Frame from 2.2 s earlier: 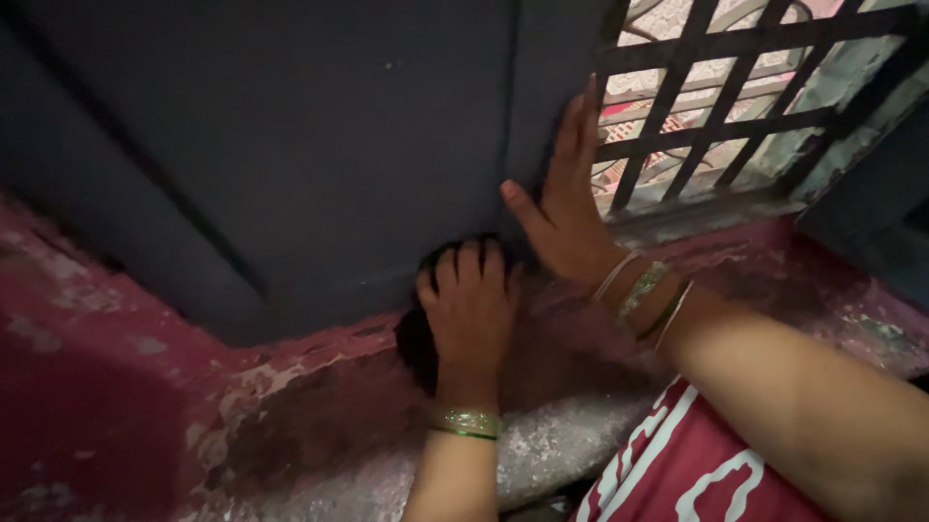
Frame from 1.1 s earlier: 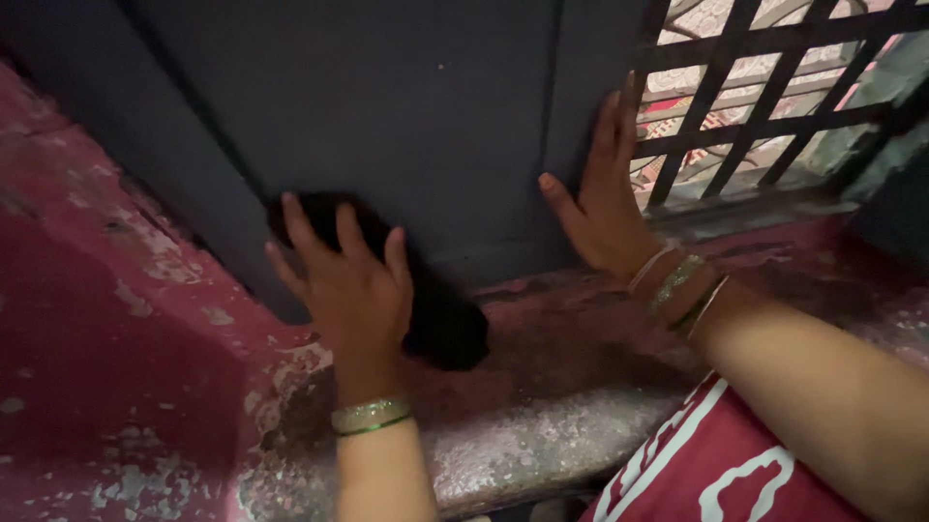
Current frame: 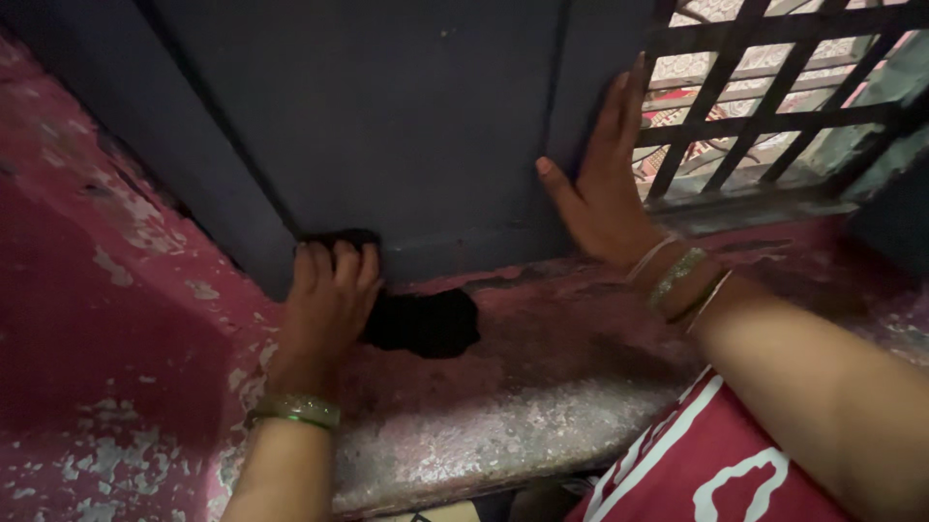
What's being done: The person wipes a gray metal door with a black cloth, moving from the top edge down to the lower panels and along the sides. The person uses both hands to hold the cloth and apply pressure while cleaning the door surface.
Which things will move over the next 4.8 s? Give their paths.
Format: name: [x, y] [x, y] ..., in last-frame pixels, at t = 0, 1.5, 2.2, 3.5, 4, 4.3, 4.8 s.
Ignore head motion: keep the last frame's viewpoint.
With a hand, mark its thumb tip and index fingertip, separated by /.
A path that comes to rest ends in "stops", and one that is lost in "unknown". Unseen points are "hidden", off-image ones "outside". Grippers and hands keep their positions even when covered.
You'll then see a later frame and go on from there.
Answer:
black cloth: [389, 307] [223, 222] [344, 329] [303, 287] [140, 124] [178, 191] [297, 300]
left hand: [378, 282]/[365, 240] [266, 175]/[209, 173] [350, 278]/[317, 301] [296, 244]/[238, 266] [168, 45]/outside [253, 154]/[143, 133] [322, 244]/[262, 261]
right hand: [540, 164]/[625, 83] [534, 177]/[635, 85] [536, 174]/[636, 79] [547, 191]/[625, 87] [550, 201]/[621, 100] [543, 223]/[627, 100] [545, 225]/[611, 102]

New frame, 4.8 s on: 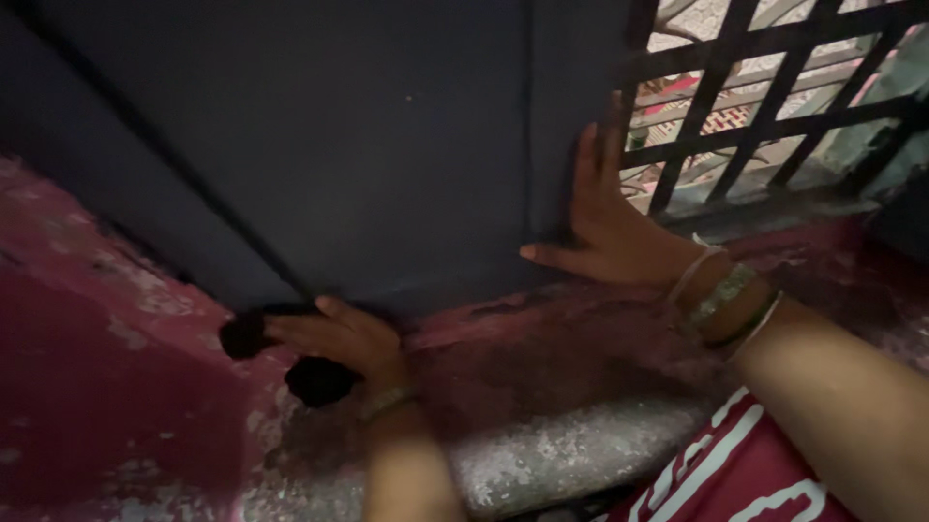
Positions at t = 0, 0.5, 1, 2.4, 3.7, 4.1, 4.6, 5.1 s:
black cloth: [302, 352] [471, 334] [478, 333] [545, 232] [578, 99] [572, 213] [566, 198] [554, 78]
left hand: [321, 298]/[267, 317] [570, 273]/[507, 277] [548, 291]/[518, 284] [638, 223]/[574, 183] [225, 261]/[162, 253] [273, 273]/[199, 291] [271, 258]/[193, 273] [279, 265]/[208, 277]
right hand: [533, 262]/[585, 138] [538, 229]/[596, 124] [550, 223]/[587, 131] [629, 237]/[610, 202] outside [524, 231]/[552, 203] [529, 213]/[554, 197] outside

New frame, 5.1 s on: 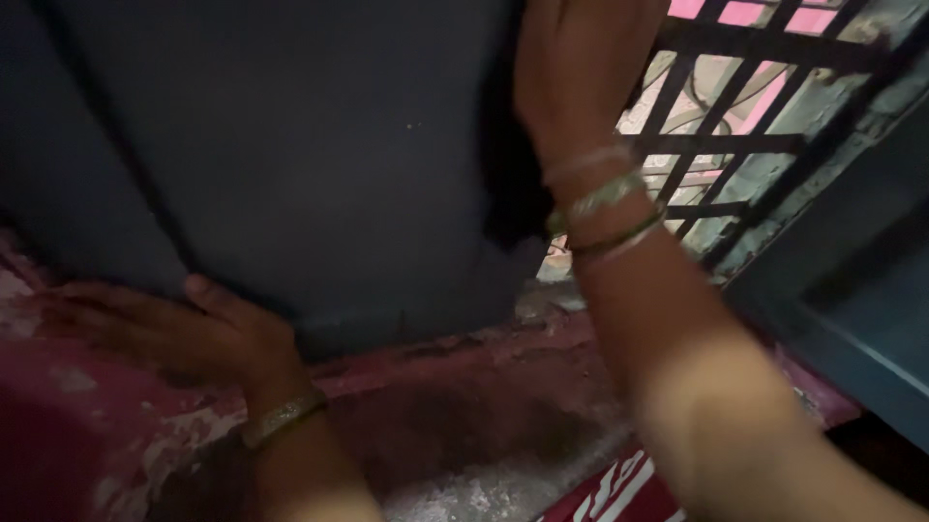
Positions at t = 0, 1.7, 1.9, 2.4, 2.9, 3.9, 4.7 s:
black cloth: [520, 130] [410, 59] [387, 224] [376, 170] [359, 230] [336, 316] [412, 321]
left hand: [192, 281]/[85, 289] [140, 287]/[35, 288] [135, 289]/[22, 299] [112, 296]/[9, 305] [20, 381]/outside outside outside
right hand: outside/[566, 5] [334, 61]/outside [358, 258]/[343, 228] [351, 132]/[283, 102] unknown

